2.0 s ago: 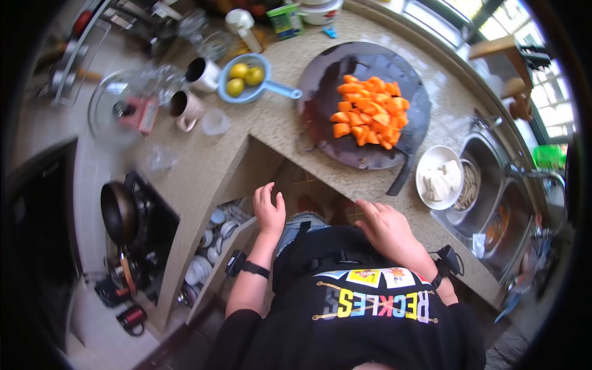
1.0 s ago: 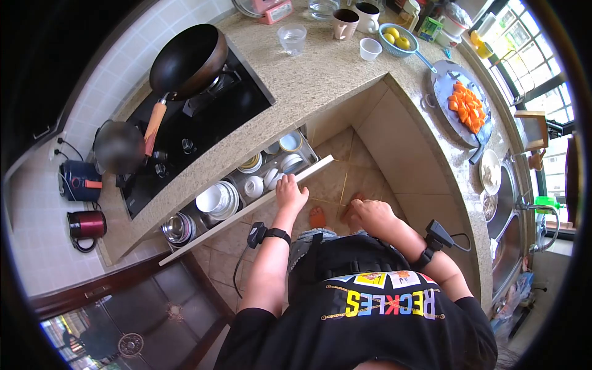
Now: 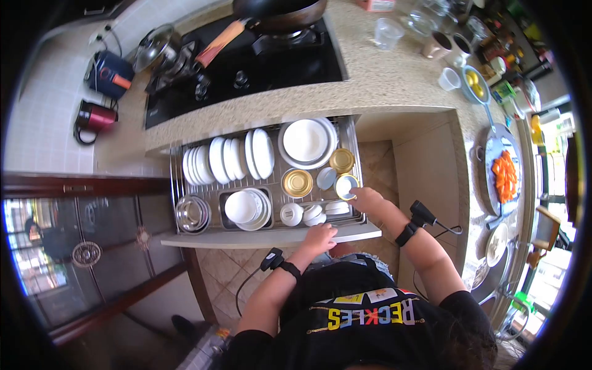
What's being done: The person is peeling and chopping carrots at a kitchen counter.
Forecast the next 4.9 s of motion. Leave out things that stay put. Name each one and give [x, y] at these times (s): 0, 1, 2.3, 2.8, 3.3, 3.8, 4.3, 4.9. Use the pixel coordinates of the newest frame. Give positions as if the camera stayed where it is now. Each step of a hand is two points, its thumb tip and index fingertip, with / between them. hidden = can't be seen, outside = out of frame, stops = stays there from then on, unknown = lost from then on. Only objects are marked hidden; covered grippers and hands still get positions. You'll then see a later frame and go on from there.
pull-out dish drawer: [268, 190] [347, 165] [347, 165] [347, 165] [347, 165] hidden hidden hidden
white plate with blue pattern: [264, 154] [230, 140] [434, 200] [500, 205] [535, 222] [528, 221] [525, 219] [521, 219]
left hand: [334, 241]/[332, 233] [261, 166]/[255, 166] [340, 205]/[346, 203] [431, 183]/[441, 173] [497, 166]/[498, 162] [506, 173]/[507, 171] [511, 174]/[512, 174] [514, 177]/[516, 175]
right hand: [349, 200]/[351, 191] [332, 208]/[333, 205] [382, 206]/[368, 214] [470, 229]/[466, 220] [522, 234]/[519, 229] [520, 229]/[518, 225] [515, 228]/[513, 226] [521, 223]/[519, 227]

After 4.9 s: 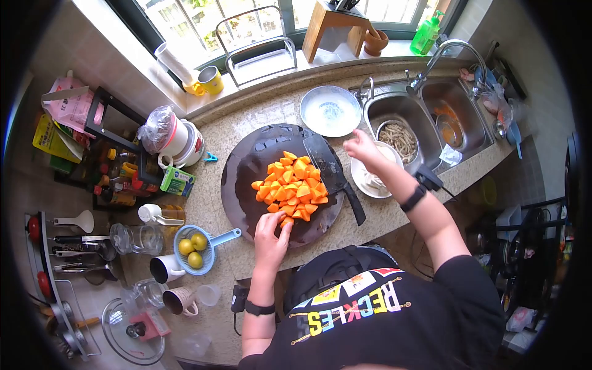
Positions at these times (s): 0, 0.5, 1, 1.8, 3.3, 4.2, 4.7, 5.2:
black cleaver: [331, 172] [331, 172] [341, 179] [329, 198] [343, 175] [364, 122] [363, 143] [338, 199]
chopped carrot pieces: [291, 187] [291, 187] [291, 187] [291, 177] [315, 139] [340, 94] [337, 104] [337, 104]
left hand: [290, 224]/[284, 212] [314, 220]/[298, 188] [317, 211]/[305, 182] [316, 169]/[307, 157] [325, 139]/[319, 131] [345, 104]/[339, 98] [303, 133]/[298, 124] [316, 220]/[286, 194]
right hand: [345, 144]/[347, 135] [348, 213]/[354, 190] [353, 209]/[359, 204] [332, 217]/[337, 210] [348, 194]/[350, 189] [368, 137]/[370, 135] [377, 171]/[378, 167] [359, 227]/[360, 222]

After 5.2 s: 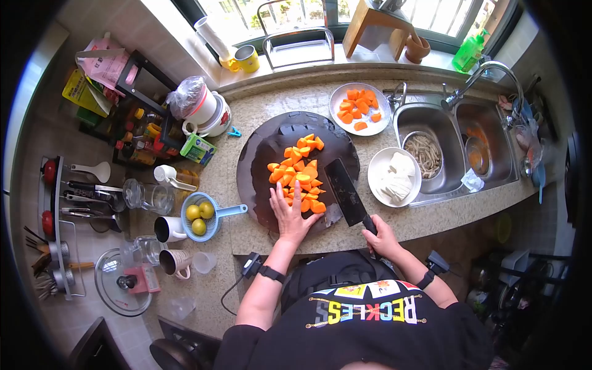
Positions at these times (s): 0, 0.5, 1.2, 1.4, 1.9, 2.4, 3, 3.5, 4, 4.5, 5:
black cleaver: [348, 197] [327, 211] [326, 209] [325, 210] [331, 209] [373, 167] [400, 138] [367, 163] [345, 177] [333, 196] [332, 192]
chopped carrot pieces: [298, 173] [296, 173] [295, 172] [295, 172] [302, 176] [358, 124] [367, 102] [364, 103] [303, 169] [295, 167] [304, 162]
left hand: [322, 212]/[297, 180] [319, 187]/[305, 171] [317, 184]/[303, 169] [315, 183]/[306, 169] [319, 176]/[312, 162] [364, 129]/[360, 115] [367, 98]/[363, 89] [326, 111]/[321, 106] [327, 172]/[326, 157] [325, 165]/[312, 150] [317, 160]/[311, 149]
right hand: [362, 229]/[365, 225] [336, 235]/[339, 229] [336, 233]/[337, 227] [335, 236]/[336, 230] [342, 235]/[343, 228] [378, 195]/[380, 189] [406, 163]/[406, 159] [378, 195]/[381, 191] [356, 212]/[361, 206] [334, 218]/[337, 212] [335, 219]/[337, 213]

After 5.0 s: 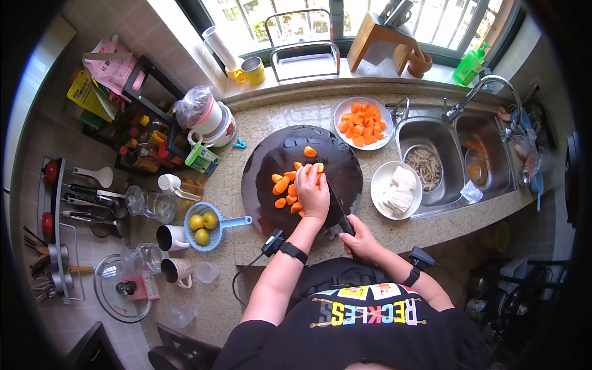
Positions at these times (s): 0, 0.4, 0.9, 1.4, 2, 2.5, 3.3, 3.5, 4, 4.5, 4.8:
black cleaver: [337, 205] [354, 192] [392, 145] [396, 148] [333, 179] [333, 202] [327, 214] [333, 211] [338, 209] [369, 181] [387, 152]
chopped carrot pieces: [310, 176] [332, 156] [371, 114] [368, 117] [295, 189] [299, 190] [302, 185] [308, 182] [310, 177] [348, 145] [370, 125]
left hand: [323, 174]/[317, 163] [343, 157]/[338, 146] [379, 117]/[377, 108] [346, 113]/[343, 107] [317, 178]/[312, 164] [316, 197]/[294, 169] [310, 179]/[299, 171] [315, 177]/[304, 170] [322, 169]/[311, 163] [358, 138]/[347, 129] [376, 118]/[369, 113]
right hand: [339, 232]/[342, 226] [356, 220]/[358, 214] [394, 171]/[396, 166] [402, 180]/[404, 174] [354, 202]/[357, 190] [346, 233]/[347, 227] [331, 235]/[335, 230] [336, 235]/[339, 229] [346, 230]/[347, 223] [374, 201]/[375, 195] [391, 170]/[392, 166]

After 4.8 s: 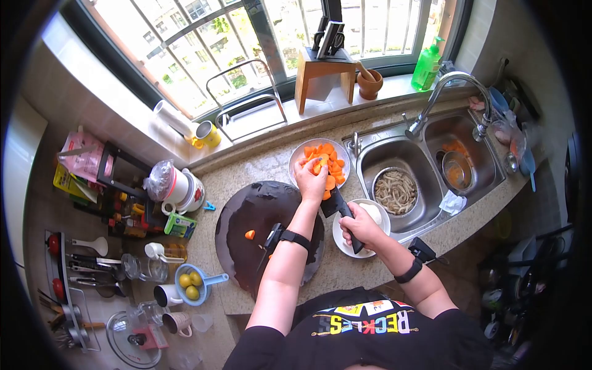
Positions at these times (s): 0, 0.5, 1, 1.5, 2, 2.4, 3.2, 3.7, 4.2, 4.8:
black cleaver: [333, 202] [335, 187] [352, 190] [339, 208] [308, 251] [309, 251] [354, 239] [300, 238] [281, 234] [275, 235]
chopped carrot pieces: [320, 170] [321, 158] [317, 163] stops
single carrot chunk: [250, 235] [250, 235] [250, 235] [250, 235] [276, 257] [271, 254] [311, 170] hidden hidden hidden
left hand: [324, 163]/[317, 158] [331, 159]/[324, 151] [324, 155]/[315, 143] [257, 199]/[255, 195] [284, 257]/[271, 248] [277, 254]/[270, 248] [317, 173]/[310, 161] [245, 231]/[242, 228] [244, 261]/[242, 255] [294, 263]/[292, 258]
right hand: [340, 219]/[341, 214] [341, 196]/[343, 194] [364, 209]/[365, 206] [350, 243]/[353, 238] [325, 282]/[326, 275] [323, 284]/[325, 278] [365, 277]/[366, 268] [311, 266]/[312, 261] [285, 266]/[297, 257] [312, 296]/[323, 285]

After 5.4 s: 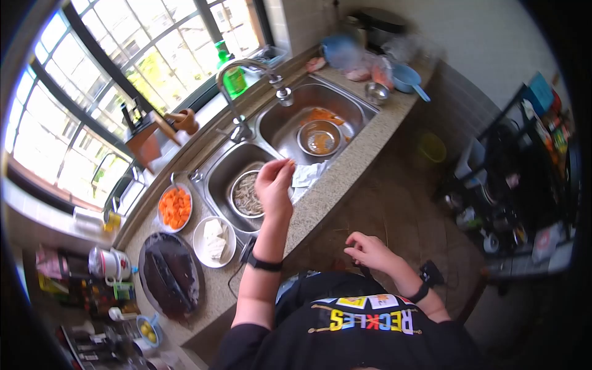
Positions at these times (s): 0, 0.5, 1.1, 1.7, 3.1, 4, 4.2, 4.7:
left hand: [288, 163]/[285, 159] [322, 128]/[322, 124] [329, 89]/[328, 88] [379, 67]/[369, 57] [360, 64]/[361, 62] [384, 82]/[373, 71] [379, 86]/[374, 83] [380, 84]/[372, 80]
right hand: [345, 253]/[348, 247] [389, 178]/[390, 178] [391, 71]/[392, 70] [379, 63]/[380, 63] [385, 64]/[386, 67] [375, 68]/[375, 68] [369, 77]/[369, 77] [381, 67]/[381, 64]

